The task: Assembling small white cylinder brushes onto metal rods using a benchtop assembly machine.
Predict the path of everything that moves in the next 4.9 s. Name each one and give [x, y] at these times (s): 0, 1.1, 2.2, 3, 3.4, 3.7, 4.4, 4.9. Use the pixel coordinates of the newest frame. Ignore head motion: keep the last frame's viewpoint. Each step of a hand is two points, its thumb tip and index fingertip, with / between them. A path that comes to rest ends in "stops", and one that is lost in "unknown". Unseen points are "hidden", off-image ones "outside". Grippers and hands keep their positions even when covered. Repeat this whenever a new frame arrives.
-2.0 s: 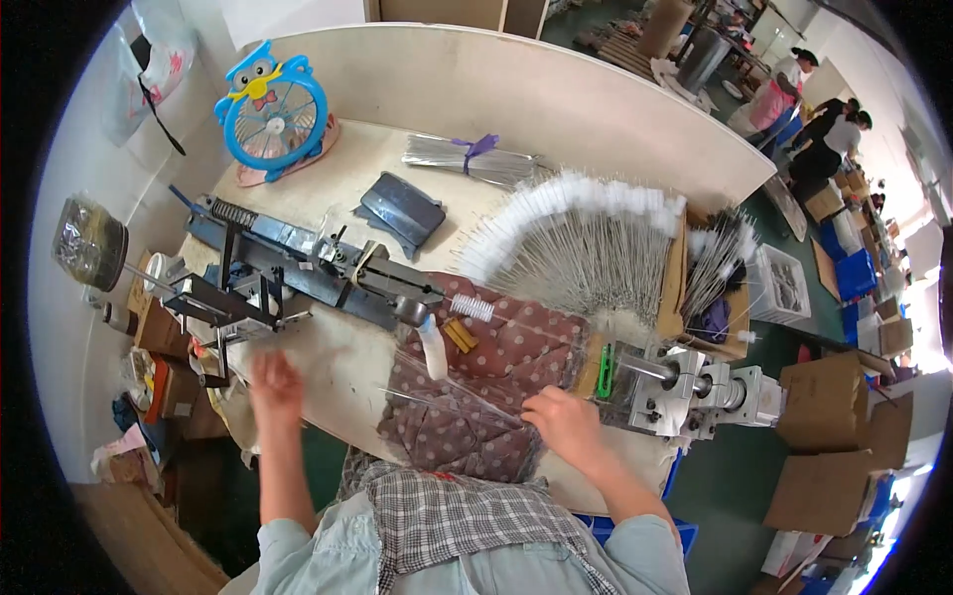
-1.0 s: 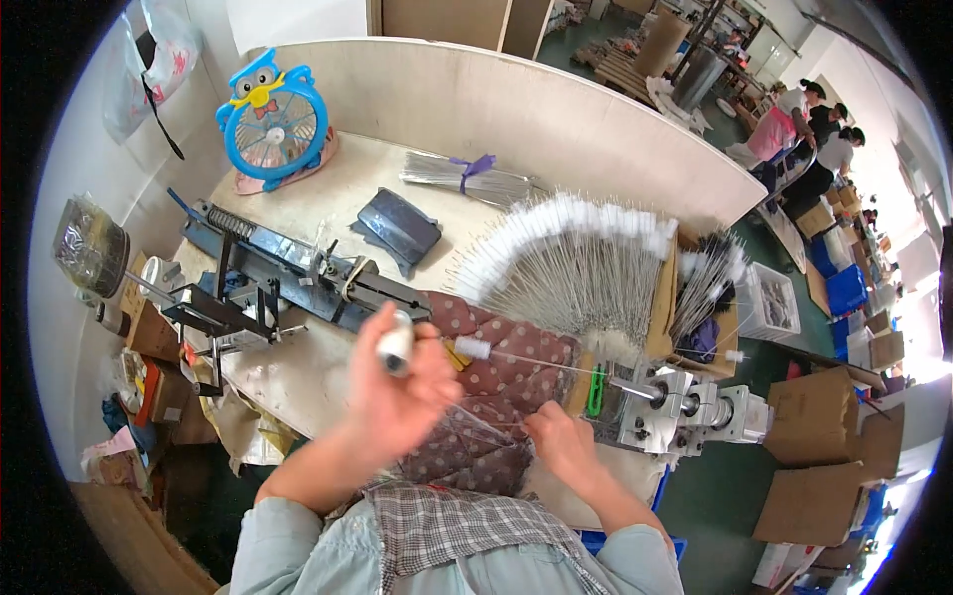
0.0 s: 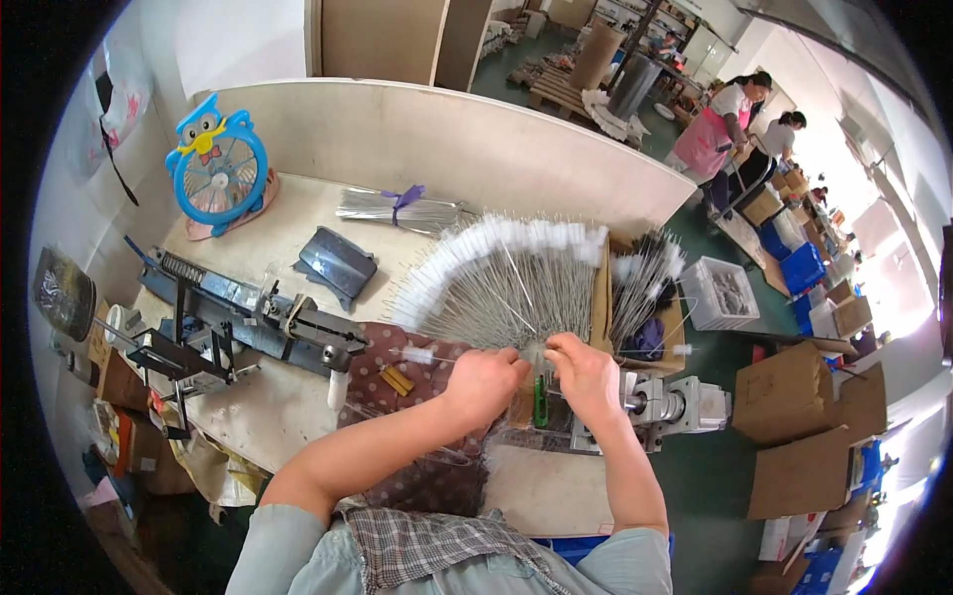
white-wrapped clamp lever: [338, 388] [297, 362] [364, 385] stops
yellow bristle clip: [396, 381] [396, 381] [396, 381] [404, 388] [419, 394] [461, 370] [416, 347] [404, 358]
wire-stem white brush: [523, 290] [440, 362] [441, 359] [441, 359] [441, 359] [441, 359] [441, 359] hidden
white bristle tuft: hidden hidden hidden [241, 380] [322, 372] [424, 358] [395, 348] [390, 351]
left hand: [517, 380]/[515, 376] [287, 347]/[313, 372] [391, 397]/[384, 398] [242, 381]/[252, 386] [347, 398]/[357, 404] [418, 368]/[431, 375] [395, 359]/[405, 363] [373, 351]/[404, 365]
right hand: [551, 356]/[546, 337] [381, 352]/[383, 347] [445, 382]/[427, 360] [405, 387]/[417, 376] [440, 400]/[440, 380] [477, 370]/[476, 354] [439, 356]/[440, 344] [411, 352]/[414, 347]

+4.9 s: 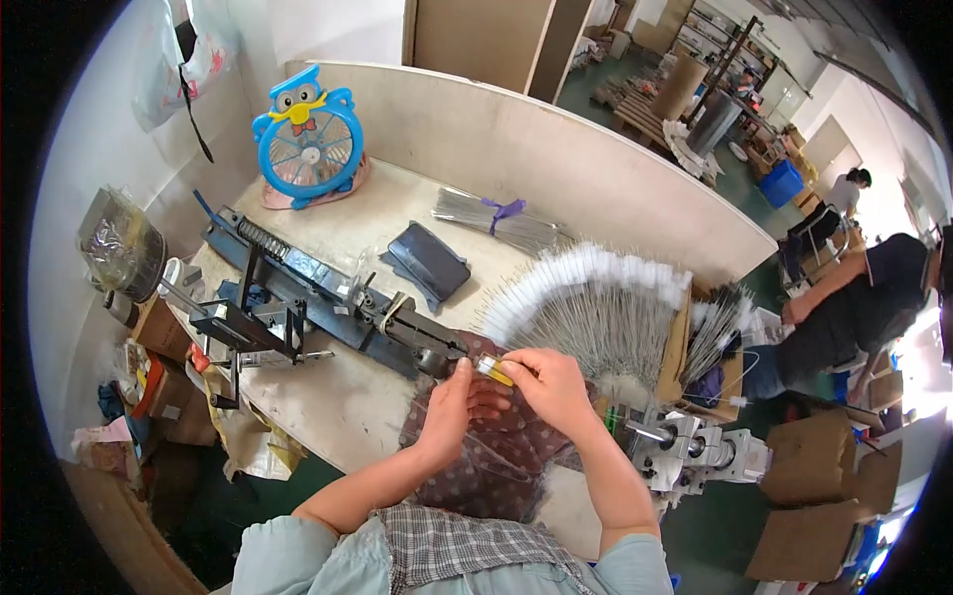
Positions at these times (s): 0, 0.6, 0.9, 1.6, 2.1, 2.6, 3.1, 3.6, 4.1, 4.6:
white-wrapped clamp lever: [450, 395] [450, 395] [450, 395] [450, 395] [450, 395] [450, 395] [450, 395] [450, 395] [462, 408] [390, 366]
wire-stem white brush: hidden hidden hidden hidden hidden [526, 390] [563, 397] stops
wire-stem white brush: hidden hidden hidden hidden hidden hidden hidden [484, 445] [494, 450] [620, 396]
white bristle tuft: [485, 364] [486, 365] [490, 368] [490, 370] [491, 370] [511, 379] stops
left hand: [466, 360]/[492, 378] [478, 370]/[485, 368] [487, 372]/[493, 368] [473, 369]/[488, 368] [482, 370]/[489, 366] [442, 357]/[476, 370] [462, 398]/[469, 384] [195, 365]/[209, 372] [430, 405]/[439, 397] [430, 419]/[457, 457]
right hand: [505, 368]/[507, 363] [500, 381]/[500, 361] [510, 387]/[509, 366] [498, 380]/[504, 356] [505, 384]/[507, 363] [524, 396]/[529, 382] [543, 423]/[547, 412] [544, 464]/[543, 458] [550, 468]/[546, 458] [642, 456]/[636, 442]

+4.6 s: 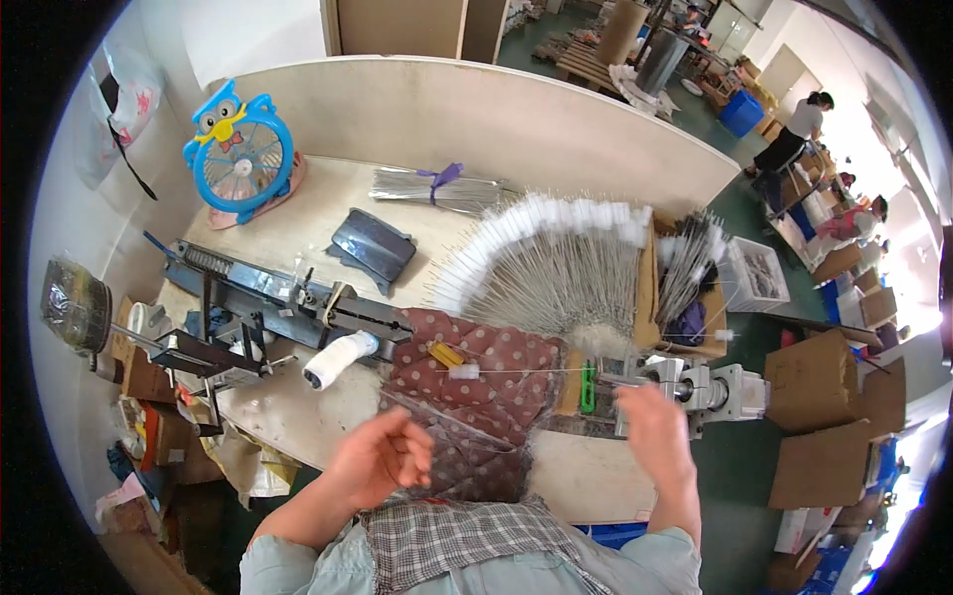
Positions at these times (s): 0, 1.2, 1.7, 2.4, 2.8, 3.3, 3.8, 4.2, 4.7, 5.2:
white-wrapped clamp lever: [338, 358] [346, 365] [430, 383] [411, 379] [417, 381] hidden hidden hidden hidden hidden
yellow bristle clip: [445, 356] hidden hidden hidden [445, 381] [481, 346] [496, 367] [450, 331] [447, 343] [435, 334]
wire-stem white brush: [593, 350] [489, 351] [499, 348] [487, 347] [487, 347] [487, 347] [487, 347] hidden hidden hidden
white bristle tuft: hidden hidden hidden hidden [279, 364] [459, 345] [462, 339] [441, 335] [439, 337] [432, 335]
left hand: [388, 405]/[423, 440] [354, 367]/[390, 386] [433, 379]/[408, 392] [395, 377]/[385, 368] [271, 368]/[284, 373] [449, 360]/[460, 367] [460, 351]/[469, 353] [436, 341]/[449, 352] [407, 334]/[443, 338] [430, 343]/[437, 342]
right hand: [625, 410]/[616, 396] [420, 340]/[426, 336] [432, 341]/[437, 337] [448, 379]/[452, 369] [455, 386]/[461, 375] [501, 352]/[500, 339] [512, 365]/[509, 349] [458, 335]/[461, 326] [440, 353]/[447, 326] [456, 355]/[450, 335]

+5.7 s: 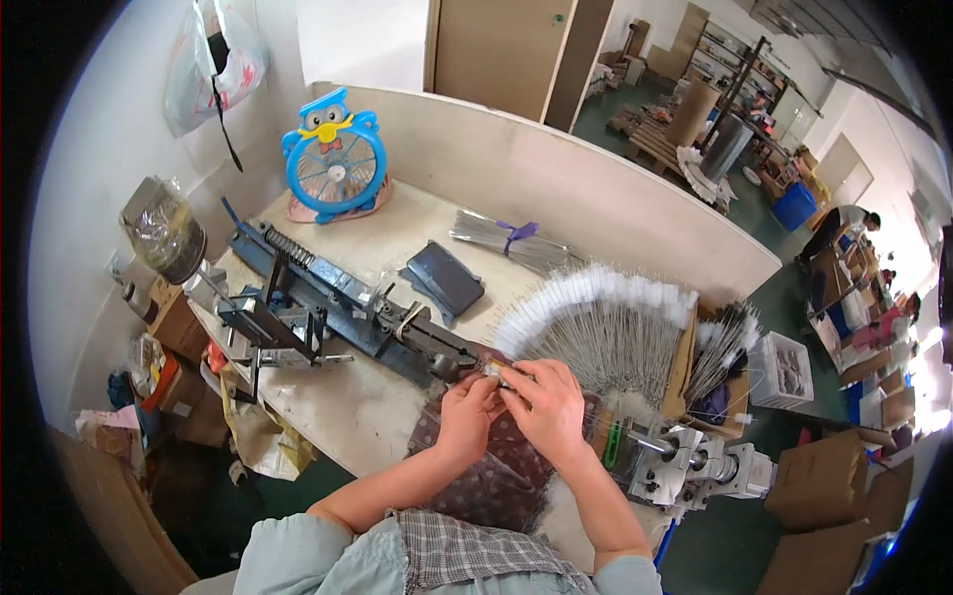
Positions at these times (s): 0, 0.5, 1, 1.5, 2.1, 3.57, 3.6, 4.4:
white-wrapped clamp lever: hidden hidden hidden hidden hidden [457, 414] [457, 413] [394, 361]
wire-stem white brush: hidden hidden hidden hidden [533, 400] [542, 405] [542, 405] [561, 413]
wire-stem white brush: hidden hidden hidden hidden hidden [499, 464] [499, 464] [661, 371]
white bristle tuft: [493, 372] [500, 376] [500, 375] [496, 374] [497, 381] [497, 381] [497, 381] [516, 403]
left hand: [489, 378]/[493, 379] [490, 379]/[496, 379] [485, 377]/[492, 379] [487, 378]/[494, 380] [447, 367]/[485, 382] [424, 403]/[431, 399] [448, 409]/[452, 406] [581, 446]/[583, 438]
right hand: [507, 392]/[507, 373] [510, 393]/[514, 373] [507, 391]/[511, 371] [505, 390]/[504, 370] [528, 410]/[530, 395] [547, 484]/[545, 473] [546, 485]/[543, 473] [661, 424]/[661, 408]

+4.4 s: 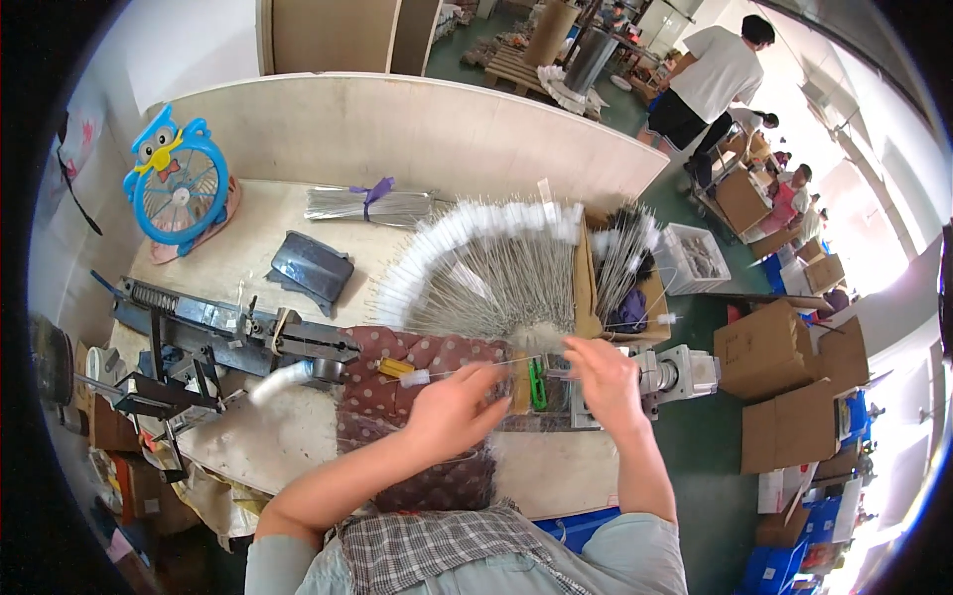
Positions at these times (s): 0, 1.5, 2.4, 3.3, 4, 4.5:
white-wrapped clamp lever: [280, 382] [369, 402] [355, 402] stops
yellow bristle clip: [395, 367] hidden [393, 384] [442, 368] [390, 351] [387, 362]
wire-stem white brush: [557, 297] [437, 359] [428, 362] [428, 362] hidden hidden
white bristle tuft: hidden hidden [219, 408] [413, 367] [373, 358] [362, 361]
left hand: [498, 402]/[498, 392] [378, 397]/[365, 413] [219, 412]/[236, 415] [409, 367]/[420, 369] [374, 365]/[387, 369] [351, 358]/[381, 355]
right hand: [575, 354]/[569, 337] [369, 357]/[371, 351] [400, 393]/[405, 381] [454, 368]/[451, 353] [399, 354]/[400, 344] [386, 368]/[388, 343]

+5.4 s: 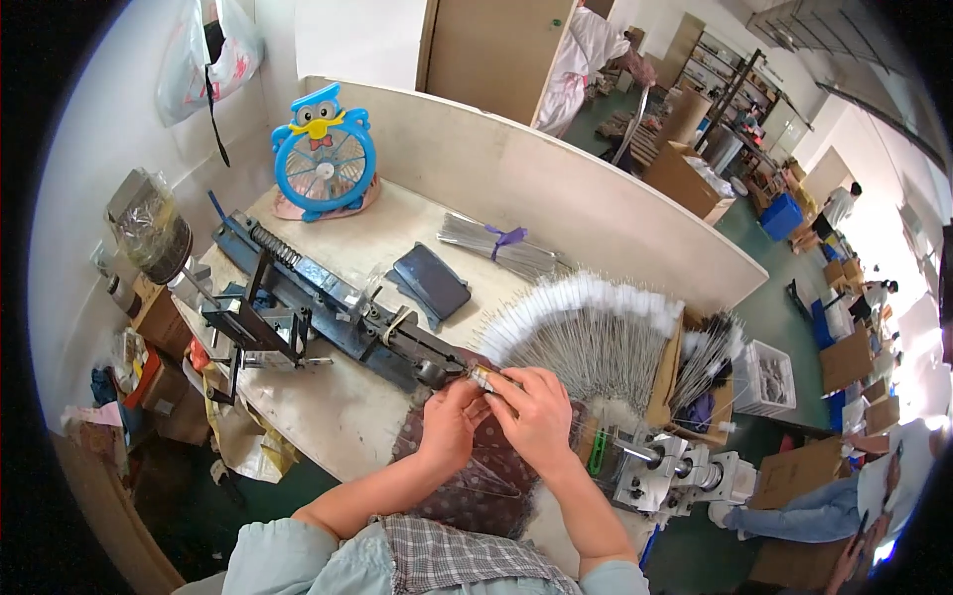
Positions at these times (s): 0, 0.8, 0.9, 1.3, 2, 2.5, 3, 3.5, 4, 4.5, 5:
white-wrapped clamp lever: [462, 409] [462, 409] [462, 409] [462, 409] [462, 409] [462, 409] [462, 409] [462, 409] [418, 377] [400, 376] [400, 376]
wire-stem white brush: hidden hidden hidden hidden [540, 409] [563, 413] [563, 413] [563, 413] [563, 413] [551, 412] hidden
white bristle tuft: [479, 379] [480, 379] [478, 379] [479, 379] [503, 387] [503, 387] [503, 387] [503, 387] [503, 387] hidden hidden
left hand: [471, 383]/[478, 382] [469, 383]/[478, 381] [469, 383]/[478, 382] [477, 384]/[482, 383] [420, 369]/[457, 381] [424, 411]/[426, 393] [199, 364]/[208, 371] [376, 405]/[386, 399] [403, 376]/[425, 400] [575, 433]/[584, 421] [563, 440]/[574, 427]
right hand: [493, 398]/[493, 378] [491, 396]/[493, 376] [492, 396]/[494, 376] [496, 398]/[498, 379] [507, 416]/[512, 404] [506, 483]/[507, 466] [506, 484]/[510, 474] [495, 487]/[500, 477] [499, 489]/[503, 481] [516, 497]/[517, 488] [541, 479]/[540, 474]

